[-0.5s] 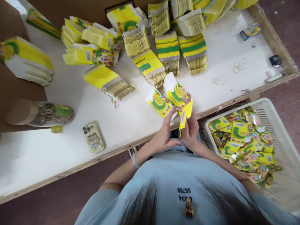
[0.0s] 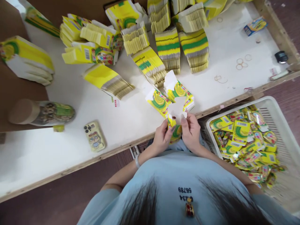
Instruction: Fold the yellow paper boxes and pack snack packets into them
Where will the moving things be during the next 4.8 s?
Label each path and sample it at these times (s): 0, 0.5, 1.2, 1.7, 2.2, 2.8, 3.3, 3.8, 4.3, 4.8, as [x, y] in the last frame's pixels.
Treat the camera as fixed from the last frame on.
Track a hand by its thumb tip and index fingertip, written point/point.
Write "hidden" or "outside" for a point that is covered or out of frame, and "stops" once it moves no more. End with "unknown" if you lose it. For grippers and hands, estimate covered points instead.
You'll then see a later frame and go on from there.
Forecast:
yellow paper box: [176, 125] [175, 138] [177, 141] [177, 143] hidden hidden hidden hidden hidden hidden
yellow paper box: [158, 101] [158, 101] [158, 101] [158, 101] [158, 101] [158, 101] [158, 101] [155, 100] [158, 105] [171, 106]
left hand: [173, 128]/[176, 117] [171, 138]/[171, 123] [174, 134]/[174, 120] [172, 136]/[175, 121] [168, 124]/[169, 113] [168, 118]/[168, 109] [151, 109]/[149, 102] [143, 86]/[142, 93] [145, 103]/[148, 100] [169, 125]/[169, 104]
right hand: [181, 119]/[178, 116] [180, 130]/[177, 129] [177, 141]/[173, 129] [179, 139]/[172, 130] [224, 121]/[235, 112] [248, 149]/[270, 152] unknown

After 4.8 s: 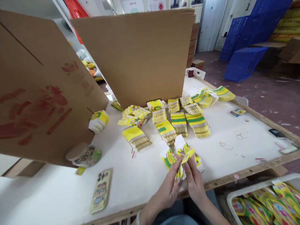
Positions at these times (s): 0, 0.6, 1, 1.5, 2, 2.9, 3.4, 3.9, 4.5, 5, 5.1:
yellow paper box: [183, 164] [183, 195] [186, 214] [188, 214] [267, 224] outside outside outside outside hidden hidden
yellow paper box: [169, 159] [169, 159] [169, 159] [169, 159] [169, 159] [192, 168] [184, 175] [186, 206] [185, 207] [265, 217] outside
left hand: [181, 185]/[182, 162] [177, 191]/[174, 171] [178, 203]/[180, 185] [181, 202]/[186, 187] [171, 151]/[164, 143] [185, 198]/[177, 156] [179, 179]/[180, 167] [178, 196]/[181, 184] [178, 195]/[183, 184] [173, 145]/[164, 139] [172, 142]/[166, 143]

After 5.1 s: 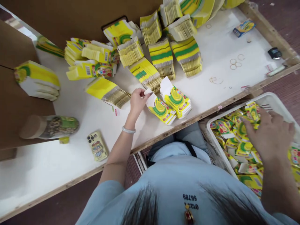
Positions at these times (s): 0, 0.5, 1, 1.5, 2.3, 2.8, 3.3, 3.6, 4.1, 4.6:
yellow paper box: [158, 107] [163, 116] [170, 119] [173, 142] [173, 145] [193, 143] hidden hidden hidden hidden
yellow paper box: hidden hidden [159, 107] [159, 107] [159, 107] [159, 107] [155, 103] [161, 114] [169, 117] [175, 144]
left hand: [153, 91]/[146, 93] [147, 115]/[153, 106] [171, 132]/[169, 114] [167, 144]/[168, 129] [168, 139]/[171, 128] [161, 119]/[163, 117] [142, 91]/[143, 95] [145, 114]/[152, 115] [166, 123]/[170, 116] [168, 141]/[173, 137]
right hand: [246, 116]/[255, 109] [162, 117]/[163, 104] [177, 117]/[172, 114] [177, 136]/[173, 134] [174, 147]/[169, 135] [202, 129]/[197, 128] [203, 116]/[209, 100] [159, 117]/[159, 104] [173, 113]/[172, 114] [178, 133]/[173, 137]

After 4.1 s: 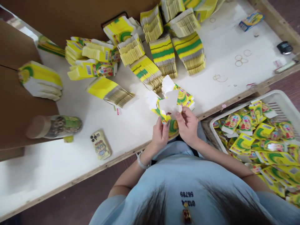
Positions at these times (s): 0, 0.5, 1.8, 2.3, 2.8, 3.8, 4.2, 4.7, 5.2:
yellow paper box: [171, 117] [177, 145] hidden hidden hidden hidden hidden hidden hidden
yellow paper box: [158, 106] [158, 106] [162, 109] [166, 111] [172, 118] [175, 146] [177, 145] [197, 138] hidden
left hand: [167, 123]/[171, 115] [170, 141]/[175, 137] [152, 93]/[145, 89] [140, 101]/[139, 104] [173, 132]/[171, 114] [168, 140]/[172, 128] [170, 139]/[171, 127] [158, 115]/[160, 109] [152, 95]/[144, 88]
right hand: [175, 113]/[173, 114] [179, 133]/[175, 137] [249, 120]/[255, 116] [161, 116]/[163, 100] [177, 116]/[170, 111] [176, 151]/[171, 137] [177, 147]/[171, 134] [203, 128]/[196, 123] [208, 112]/[210, 101]

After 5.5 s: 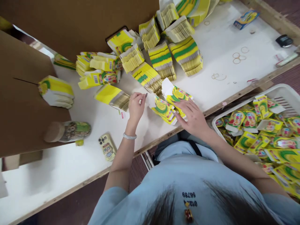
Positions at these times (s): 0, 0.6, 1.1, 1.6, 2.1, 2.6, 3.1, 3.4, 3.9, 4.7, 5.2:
yellow paper box: [161, 108] [171, 113] [169, 125] [177, 146] [182, 164] [192, 176] hidden hidden hidden hidden hidden
yellow paper box: hidden [164, 111] [164, 111] [164, 111] [164, 111] [164, 111] [161, 109] [157, 108] [166, 120] [164, 97] [161, 114]
left hand: [147, 95]/[147, 101] [175, 139]/[166, 111] [166, 131]/[166, 119] [171, 143]/[172, 138] [174, 149]/[176, 135] [171, 145]/[171, 128] [151, 94]/[149, 97] [141, 96]/[143, 100] [159, 119]/[162, 105] [164, 114]/[157, 97] [153, 115]/[161, 112]
right hand: [174, 114]/[170, 105] [173, 116]/[162, 108] [172, 122]/[174, 112] [179, 133]/[174, 130] [179, 155]/[173, 140] [188, 146]/[178, 136] [236, 116]/[242, 103] [177, 110]/[177, 94] [165, 103]/[164, 107] [159, 89]/[153, 89] [152, 99]/[156, 96]

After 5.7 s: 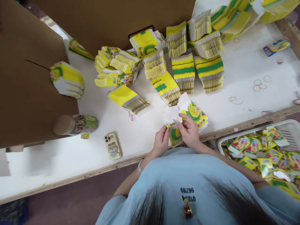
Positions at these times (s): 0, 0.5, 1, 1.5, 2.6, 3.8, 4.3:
yellow paper box: [175, 129] [175, 140] [177, 143] [175, 141] hidden hidden hidden
yellow paper box: hidden hidden [176, 120] [176, 120] [172, 118] [178, 128] [176, 129]
left hand: [170, 129]/[171, 134] [169, 133]/[167, 123] [167, 132]/[166, 121] [170, 133]/[172, 124] [160, 109]/[163, 105] [175, 133]/[180, 127] [172, 133]/[178, 130]
right hand: [175, 123]/[177, 116] [178, 131]/[175, 128] [179, 136]/[175, 129] [177, 141]/[171, 127] [249, 118]/[257, 113] [181, 122]/[183, 112] [176, 127]/[179, 117]

